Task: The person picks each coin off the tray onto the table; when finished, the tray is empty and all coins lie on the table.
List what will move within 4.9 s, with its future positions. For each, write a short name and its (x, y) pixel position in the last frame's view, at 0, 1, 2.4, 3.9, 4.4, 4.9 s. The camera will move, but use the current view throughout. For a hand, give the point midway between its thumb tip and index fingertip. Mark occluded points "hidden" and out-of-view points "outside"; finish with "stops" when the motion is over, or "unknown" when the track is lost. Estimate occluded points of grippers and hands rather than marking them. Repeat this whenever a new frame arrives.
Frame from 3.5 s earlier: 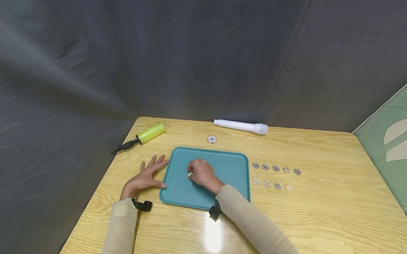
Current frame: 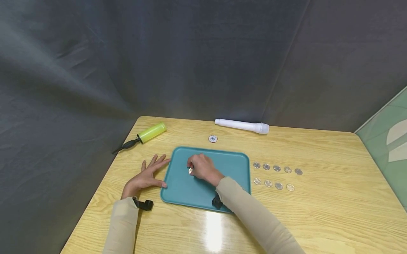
silver coin: (190, 171) (195, 169) (206, 169) (237, 170) (254, 170) (267, 168)
right hand: (195, 171) (199, 167) (210, 167) (242, 168) (260, 168) (274, 168)

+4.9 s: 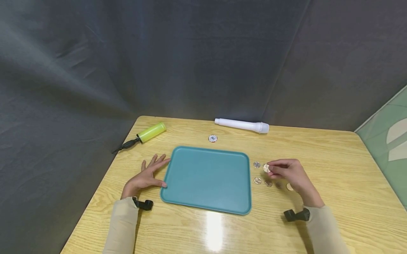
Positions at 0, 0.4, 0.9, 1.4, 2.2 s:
silver coin: (267, 168) (274, 169) (289, 172) (299, 175) (303, 187)
right hand: (274, 167) (280, 168) (296, 171) (306, 175) (312, 186)

